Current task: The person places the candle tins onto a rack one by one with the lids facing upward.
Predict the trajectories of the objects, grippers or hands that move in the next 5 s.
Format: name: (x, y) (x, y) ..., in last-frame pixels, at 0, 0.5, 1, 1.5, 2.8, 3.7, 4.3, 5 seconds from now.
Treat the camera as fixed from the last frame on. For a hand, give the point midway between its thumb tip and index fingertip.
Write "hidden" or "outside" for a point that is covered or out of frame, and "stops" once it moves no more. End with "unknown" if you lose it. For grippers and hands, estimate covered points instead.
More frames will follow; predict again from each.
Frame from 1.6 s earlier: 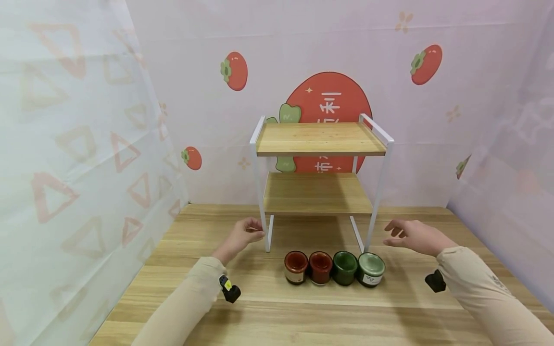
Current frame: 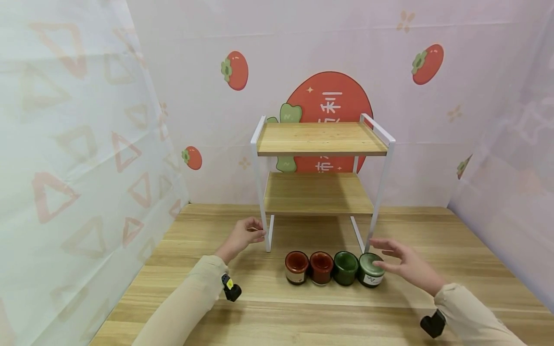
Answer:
green candle jar with white label and black lid: (370, 270) (370, 270) (370, 270) (371, 270) (371, 270) (378, 261) (375, 247) (373, 238)
right hand: (373, 254) (370, 263) (370, 267) (369, 268) (370, 274) (378, 264) (374, 248) (374, 233)

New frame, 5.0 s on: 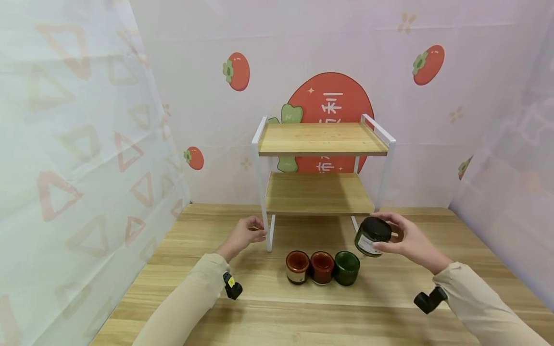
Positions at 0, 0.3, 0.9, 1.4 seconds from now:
green candle jar with white label and black lid: (373, 237) (370, 236) (364, 209) (341, 130)
right hand: (374, 233) (370, 234) (364, 204) (339, 121)

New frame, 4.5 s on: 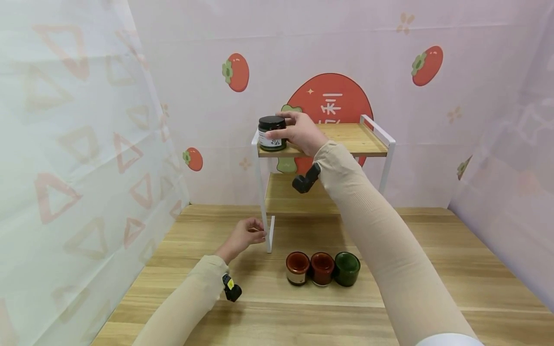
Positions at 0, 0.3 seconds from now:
right hand: (272, 122) (276, 109)

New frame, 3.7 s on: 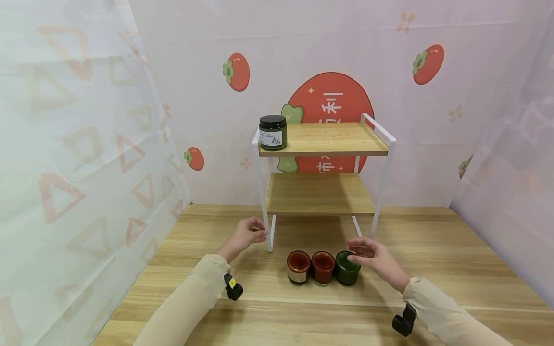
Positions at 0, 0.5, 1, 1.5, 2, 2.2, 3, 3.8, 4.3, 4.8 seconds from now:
dark green candle jar with black lid: (347, 268) (347, 268) (347, 268) (347, 268) (348, 268) (348, 267) (355, 253) (356, 247) (355, 233) (356, 206)
right hand: (350, 252) (348, 258) (347, 262) (349, 267) (349, 273) (348, 273) (358, 257) (354, 243) (352, 229) (352, 200)

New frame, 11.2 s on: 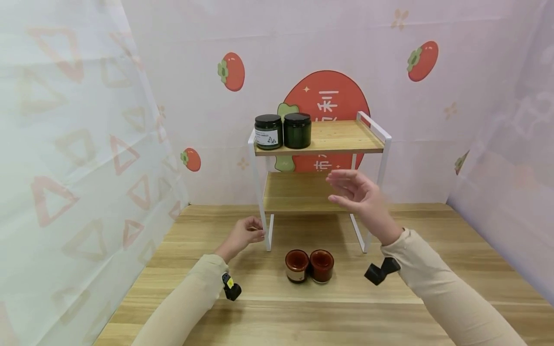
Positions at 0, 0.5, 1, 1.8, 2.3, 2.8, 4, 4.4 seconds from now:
right hand: (332, 187) (325, 230) (320, 248) (319, 260) (320, 261) (320, 263) (321, 270) (321, 270)

